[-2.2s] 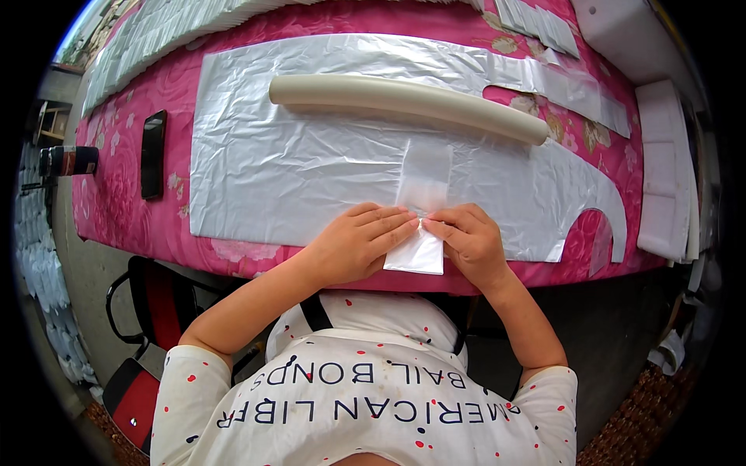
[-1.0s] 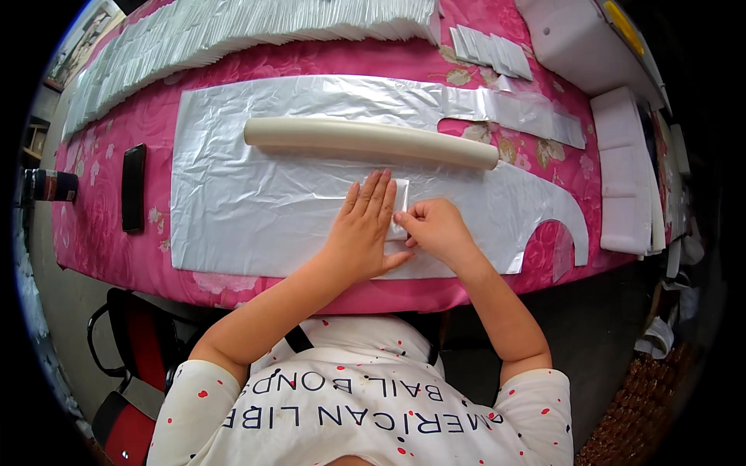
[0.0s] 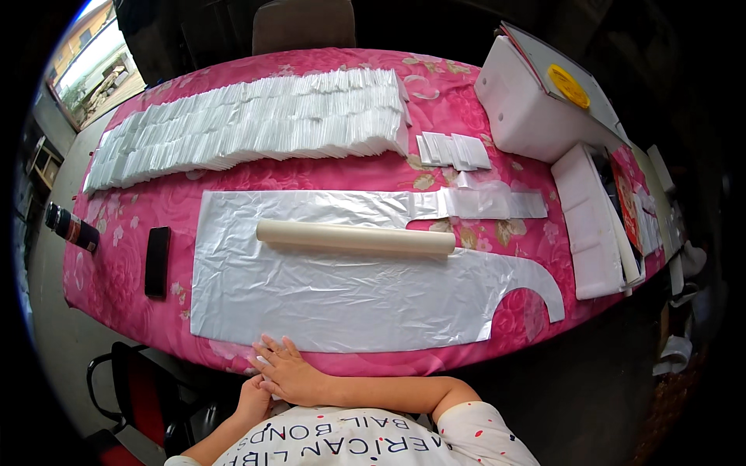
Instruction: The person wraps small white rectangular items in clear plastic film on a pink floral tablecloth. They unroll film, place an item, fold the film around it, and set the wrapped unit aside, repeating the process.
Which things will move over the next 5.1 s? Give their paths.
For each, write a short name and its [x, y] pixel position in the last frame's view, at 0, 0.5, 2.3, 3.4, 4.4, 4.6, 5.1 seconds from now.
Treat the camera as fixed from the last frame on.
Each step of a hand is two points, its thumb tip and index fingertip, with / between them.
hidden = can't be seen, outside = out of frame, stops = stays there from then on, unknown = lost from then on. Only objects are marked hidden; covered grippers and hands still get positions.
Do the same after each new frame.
cream rolling tube: [356, 238] [356, 238] [395, 300] stops
white plastic apron: [266, 373] [434, 191] [500, 164] stops
left hand: [277, 379]/[283, 377] [302, 361]/[304, 348] [409, 339]/[416, 303] [325, 303]/[346, 284] [379, 310]/[381, 276] stops
right hand: [264, 387]/[254, 359] [451, 194]/[449, 196] [517, 290]/[524, 291] [392, 376]/[410, 372] [478, 178]/[469, 173] [551, 194]/[542, 185] [366, 146]/[343, 146]

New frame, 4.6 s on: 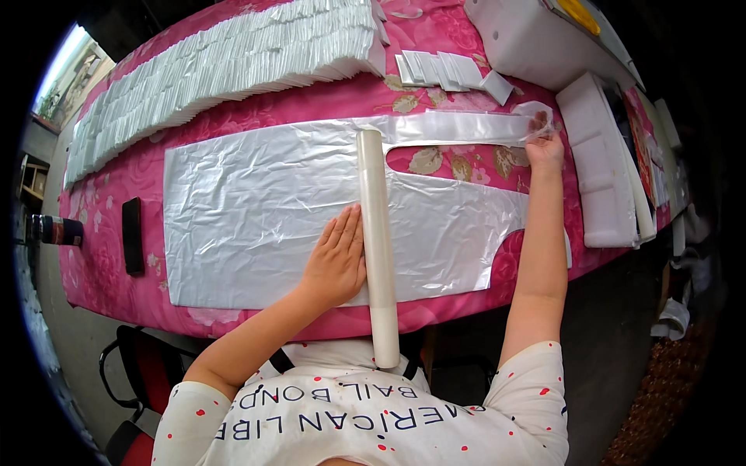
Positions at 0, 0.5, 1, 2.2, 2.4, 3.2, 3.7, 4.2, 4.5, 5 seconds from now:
cream rolling tube: [378, 247] [378, 247] [378, 247] [378, 247] [378, 247] [325, 245] [200, 256] [185, 257] [220, 256] [288, 294]
white plastic apron: [326, 210] [321, 211] [310, 211] [297, 209] [291, 208] [286, 229] [207, 238] [188, 227] [234, 224] [306, 264]
left hand: [361, 257]/[361, 217] [364, 254]/[364, 216] [368, 256]/[366, 216] [366, 255]/[365, 213] [337, 227]/[349, 197] [259, 188]/[280, 184] [171, 311]/[181, 300] [208, 338]/[201, 309] [207, 338]/[243, 314] [257, 342]/[290, 349]
right hand: [555, 125]/[546, 114] [317, 64]/[291, 68] [436, 187]/[452, 160] [233, 300]/[216, 277] [332, 294]/[315, 284] [296, 317]/[282, 286] [212, 272]/[200, 243] [169, 249]/[185, 191] [195, 209]/[212, 189] [348, 161]/[358, 150]

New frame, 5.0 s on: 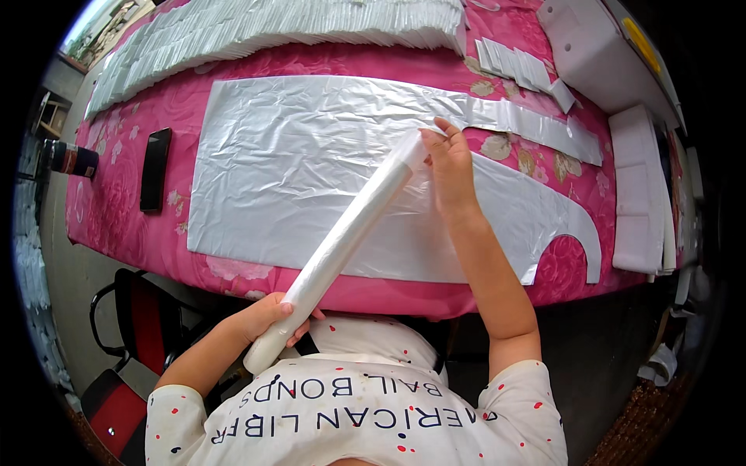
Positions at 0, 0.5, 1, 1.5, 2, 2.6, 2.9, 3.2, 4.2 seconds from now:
cream rolling tube: [335, 256] [341, 262] [339, 285] [374, 276] [389, 208] [408, 205] [506, 169] [400, 239] [409, 130]
white plastic apron: [356, 227] [359, 237] [440, 199] [424, 191] [412, 171] [401, 185] [402, 195] [393, 203] [388, 231]
left hand: [289, 306]/[318, 319] [293, 309]/[321, 325] [297, 332]/[312, 329] [322, 300]/[331, 260] [360, 299]/[379, 245] [394, 326]/[400, 270] [377, 319]/[403, 267] [382, 308]/[407, 278] [358, 302]/[390, 270]
right hand: [427, 128]/[432, 121] [420, 156]/[419, 161] [514, 138]/[513, 144] [507, 129]/[505, 134] [460, 119]/[459, 124] [418, 225]/[410, 188] [501, 193]/[511, 157] [416, 253]/[398, 226] [402, 265]/[384, 243]

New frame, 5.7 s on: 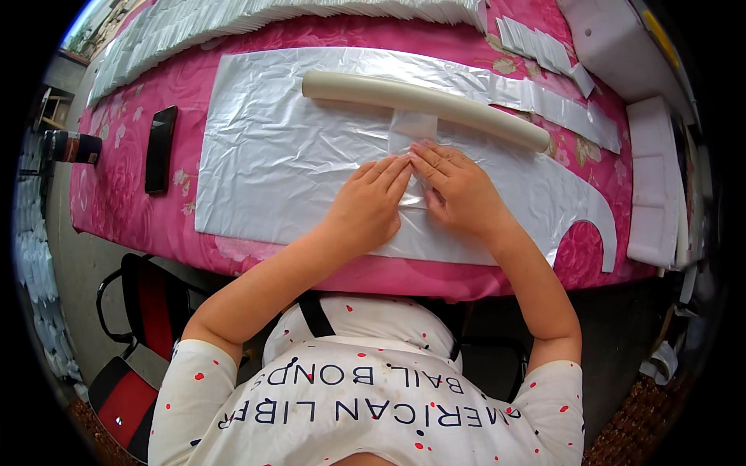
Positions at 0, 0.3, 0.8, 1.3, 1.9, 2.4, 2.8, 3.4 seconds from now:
white plastic apron: [411, 163] [414, 182] [413, 183] [415, 181] [416, 178] [347, 234] [328, 275] [581, 90]
left hand: [395, 207]/[407, 166] [386, 222]/[412, 196] [394, 215]/[394, 173] [404, 191]/[406, 139] [434, 229]/[420, 156] [307, 287]/[315, 284] [315, 288]/[317, 268] [354, 260]/[364, 239]
right hand: [432, 188]/[415, 156] [438, 197]/[421, 178] [432, 206]/[428, 206] [427, 187]/[434, 201] [443, 208]/[456, 201] [308, 237]/[316, 191] [347, 266]/[345, 259] [589, 96]/[596, 100]

